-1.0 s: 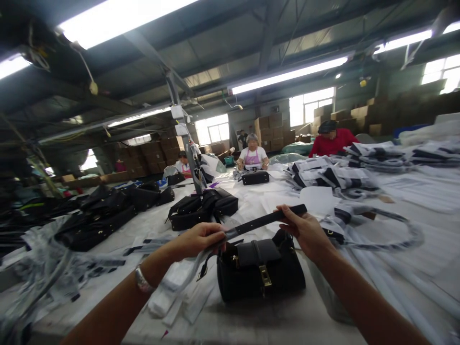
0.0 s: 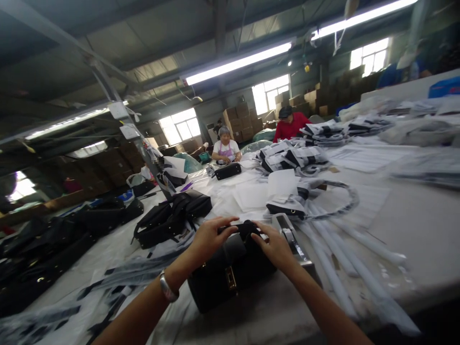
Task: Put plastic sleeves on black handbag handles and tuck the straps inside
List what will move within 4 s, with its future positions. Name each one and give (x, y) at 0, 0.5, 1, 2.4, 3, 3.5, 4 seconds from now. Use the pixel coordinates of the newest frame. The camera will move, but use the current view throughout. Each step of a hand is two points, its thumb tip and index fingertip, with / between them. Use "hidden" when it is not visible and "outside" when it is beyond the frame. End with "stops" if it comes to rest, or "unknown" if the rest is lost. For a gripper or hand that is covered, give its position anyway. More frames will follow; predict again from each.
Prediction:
black handbag with gold clasp: (231, 268) (229, 279) (238, 288) (255, 288) (253, 298) stops
black strap in plastic sleeve: (212, 244) (217, 238) (228, 252) (238, 257) (240, 265) (242, 268) (242, 268)
left hand: (236, 230)/(239, 222) (235, 242)/(236, 232) (244, 258)/(247, 250) (258, 268)/(264, 256) (258, 278)/(264, 266) stops
right hand: (254, 235)/(252, 222) (249, 249)/(248, 240) (251, 265)/(252, 254) (268, 263)/(267, 249) (273, 275)/(271, 258) (300, 293)/(295, 281) (308, 300)/(298, 293)

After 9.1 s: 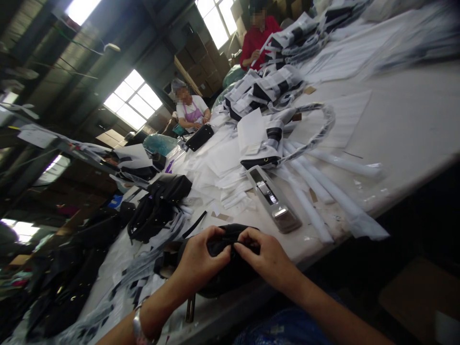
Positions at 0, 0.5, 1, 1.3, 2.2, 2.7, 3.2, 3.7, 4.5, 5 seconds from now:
black handbag with gold clasp: (226, 268) (226, 265) (226, 264) (219, 265) (163, 323) stops
black strap in plastic sleeve: (219, 244) (221, 243) (222, 242) (218, 240) (145, 280) (139, 262) (36, 262) (41, 242) outside (33, 319)
left hand: (228, 247)/(226, 237) (227, 246)/(226, 238) (227, 246)/(227, 237) (226, 246)/(229, 229) (144, 295)/(149, 271) (100, 287)/(120, 265) (46, 311)/(85, 267) outside/(4, 271) unknown
right hand: (238, 245)/(241, 248) (238, 243)/(240, 246) (238, 242)/(241, 244) (240, 240)/(243, 236) (148, 287)/(160, 272) (164, 262)/(192, 250) (11, 269)/(83, 256) (100, 190)/(162, 201) unknown

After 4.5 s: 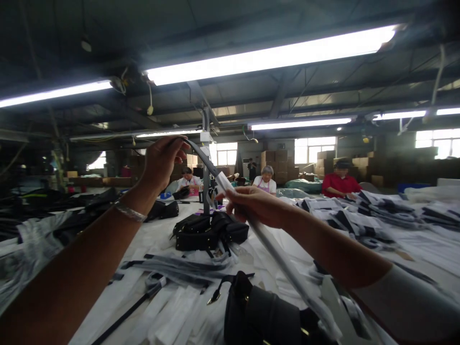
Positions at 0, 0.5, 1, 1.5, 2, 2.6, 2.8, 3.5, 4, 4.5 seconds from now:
black handbag with gold clasp: (270, 318) (270, 318) (270, 318) (270, 318) (286, 340) (282, 336) (279, 336) outside outside outside
black strap in plastic sleeve: (248, 217) (256, 245) (242, 237) (253, 243) (301, 290) (276, 270) (295, 284) (281, 276) (285, 277) (298, 280)
left hand: (183, 140)/(185, 139) (176, 180)/(176, 177) (165, 169)/(168, 165) (170, 193)/(172, 191) (300, 296)/(303, 278) (261, 260)/(254, 253) (301, 285)/(298, 266) (323, 331)/(340, 321) (346, 340)/(343, 304) (309, 283)/(309, 282)
right hand: (228, 187)/(218, 201) (305, 299)/(316, 315) (222, 212)/(213, 213) (255, 239)/(246, 242) (328, 325)/(316, 297) (329, 329)/(326, 303) (329, 330)/(332, 316) (351, 328)/outside (359, 332)/(351, 323) (347, 341)/(334, 316)

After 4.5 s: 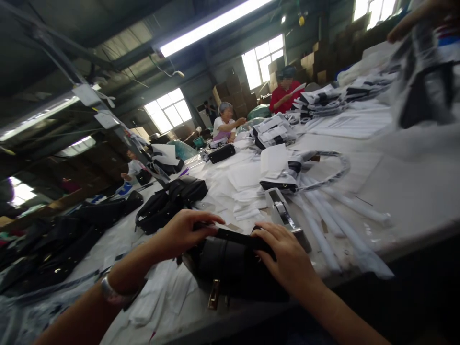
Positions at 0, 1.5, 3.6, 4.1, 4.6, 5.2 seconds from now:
black handbag with gold clasp: (236, 270) (232, 250) (232, 250) (232, 250) (232, 250) (238, 272)
black strap in plastic sleeve: (216, 228) (100, 286) hidden (207, 246) (230, 237) (238, 241)
left hand: (218, 230)/(224, 225) (122, 270)/(134, 262) unknown
right hand: (263, 249)/(252, 237) (162, 166)/(148, 172) unknown

